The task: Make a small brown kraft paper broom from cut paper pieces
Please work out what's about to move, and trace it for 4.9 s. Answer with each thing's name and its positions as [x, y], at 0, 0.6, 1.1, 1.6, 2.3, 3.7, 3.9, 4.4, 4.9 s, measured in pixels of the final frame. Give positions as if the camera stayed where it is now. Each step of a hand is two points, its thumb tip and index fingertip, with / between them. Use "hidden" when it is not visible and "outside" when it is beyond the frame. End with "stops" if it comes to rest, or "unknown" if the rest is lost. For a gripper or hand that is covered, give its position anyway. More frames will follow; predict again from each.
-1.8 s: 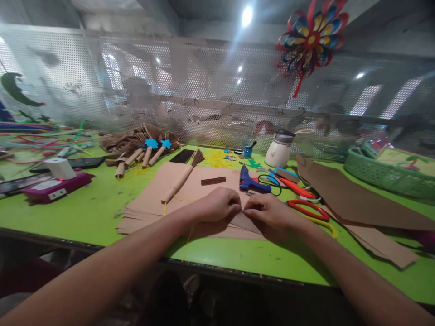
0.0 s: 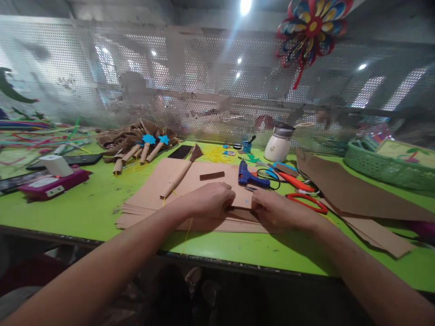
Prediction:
small brown kraft paper piece: [241, 209] [242, 198] [242, 197] [244, 194] [244, 191] [244, 190] [246, 189] [253, 195] [243, 204]
left hand: [223, 208]/[226, 211] [239, 188]/[229, 202] [242, 197]/[233, 206] [241, 198]/[235, 205] [246, 195]/[238, 201] [233, 188]/[232, 193] [235, 188]/[231, 193] [252, 208]/[256, 214] [241, 200]/[241, 206]
right hand: [260, 209]/[258, 215] [251, 205]/[254, 209] [252, 196]/[249, 205] [247, 200]/[242, 190] [249, 195]/[248, 197] [255, 183]/[254, 189] [260, 178]/[260, 188] [258, 197]/[252, 198] [246, 205]/[244, 213]

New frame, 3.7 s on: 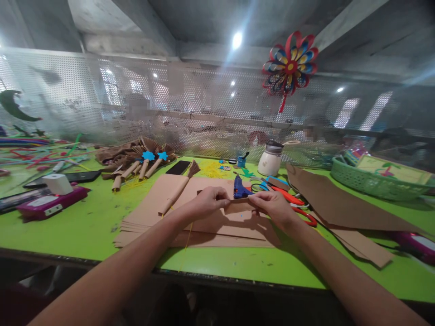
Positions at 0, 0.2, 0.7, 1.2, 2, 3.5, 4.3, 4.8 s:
small brown kraft paper piece: [240, 205] [242, 204] [248, 210] [239, 218] [236, 220] [236, 221] [238, 209] [237, 208]
left hand: [230, 203]/[229, 208] [231, 203]/[228, 208] [246, 222]/[251, 228] [238, 214]/[238, 221] [231, 218]/[234, 221] [219, 221]/[223, 223] [239, 209]/[233, 221] [237, 208]/[235, 222]
right hand: [250, 198]/[249, 204] [254, 194]/[254, 203] [252, 211]/[247, 212] [242, 219]/[241, 228] [241, 220]/[238, 223] [249, 222]/[249, 226] [245, 214]/[246, 220] [245, 211]/[240, 211]

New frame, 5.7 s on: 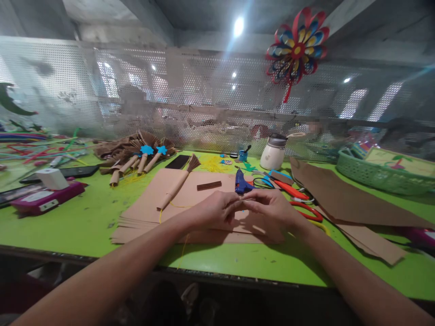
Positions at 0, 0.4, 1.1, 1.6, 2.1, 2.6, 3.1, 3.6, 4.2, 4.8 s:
small brown kraft paper piece: [241, 199] [243, 199] [244, 201] [244, 202] [245, 201] [243, 204] [242, 202] [253, 211] [241, 212] [239, 218]
left hand: [239, 214]/[238, 216] [236, 217]/[238, 215] [232, 217]/[233, 216] [244, 210]/[244, 215] [245, 207]/[234, 216] [244, 210]/[236, 218] [237, 203]/[227, 213] [246, 214]/[250, 223] [238, 208]/[237, 214] [234, 215]/[235, 219]
right hand: [246, 203]/[242, 204] [247, 202]/[248, 206] [250, 201]/[252, 206] [247, 203]/[251, 207] [251, 198]/[253, 203] [244, 205]/[250, 210] [252, 198]/[251, 206] [256, 216]/[246, 208] [245, 215]/[242, 221] [241, 216]/[243, 220]

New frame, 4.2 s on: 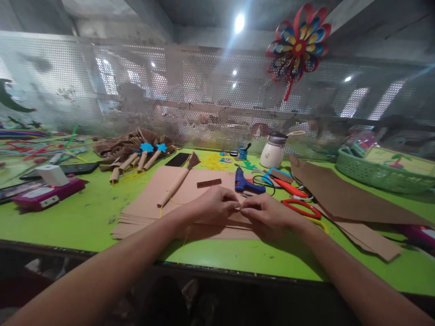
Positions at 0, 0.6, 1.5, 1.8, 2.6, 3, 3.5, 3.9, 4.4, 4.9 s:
left hand: [238, 205]/[237, 211] [233, 212]/[234, 216] [233, 213]/[233, 218] [227, 215]/[227, 218] [225, 212]/[229, 216] [236, 206]/[230, 219] [237, 207]/[234, 215] [243, 211]/[238, 217] [235, 212]/[231, 218] [233, 216]/[231, 222]
right hand: [244, 212]/[241, 217] [241, 213]/[242, 217] [246, 214]/[245, 220] [253, 214]/[252, 219] [254, 215]/[257, 221] [248, 209]/[250, 216] [244, 212]/[241, 208] [244, 208]/[247, 218] [246, 216]/[250, 224] [247, 213]/[261, 227]

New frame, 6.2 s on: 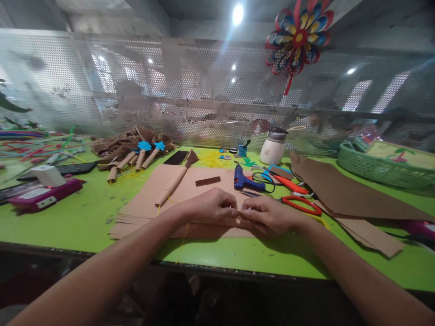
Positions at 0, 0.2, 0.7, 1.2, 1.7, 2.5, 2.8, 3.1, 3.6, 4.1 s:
small brown kraft paper piece: [239, 215] [238, 214] [239, 207] [246, 202] [242, 200] [237, 210] stops
left hand: [236, 215]/[232, 220] [237, 212]/[229, 216] [228, 205]/[229, 209] [234, 214]/[240, 213] [238, 195]/[241, 201] [232, 207]/[229, 210] [233, 209]/[235, 214] [237, 210]/[236, 213] [230, 209]/[230, 213] [232, 210]/[229, 214]
right hand: [243, 214]/[251, 223] [246, 216]/[252, 224] [247, 206]/[256, 214] [254, 202]/[242, 192] [246, 203]/[242, 210] [244, 211]/[242, 215] [243, 211]/[242, 217] [242, 212]/[241, 218] [250, 211]/[251, 216] [241, 211]/[245, 215]

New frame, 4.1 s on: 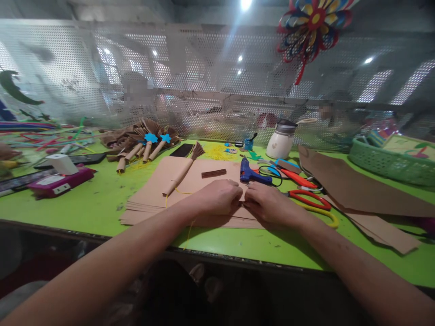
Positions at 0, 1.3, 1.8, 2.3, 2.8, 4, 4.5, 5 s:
small brown kraft paper piece: [243, 202] [242, 204] [246, 195] [246, 188] stops
left hand: [238, 201]/[235, 205] [236, 202]/[230, 207] [244, 193]/[236, 206] [244, 195]/[245, 199] [240, 191]/[245, 193] [238, 192]/[242, 193] [239, 188]/[242, 189] [239, 188]/[240, 191]
right hand: [247, 203]/[250, 207] [253, 211]/[256, 217] [255, 198]/[257, 205] [261, 189]/[255, 194] [259, 192]/[251, 185] [255, 193]/[253, 194] [257, 191]/[254, 189] [257, 191]/[256, 192]

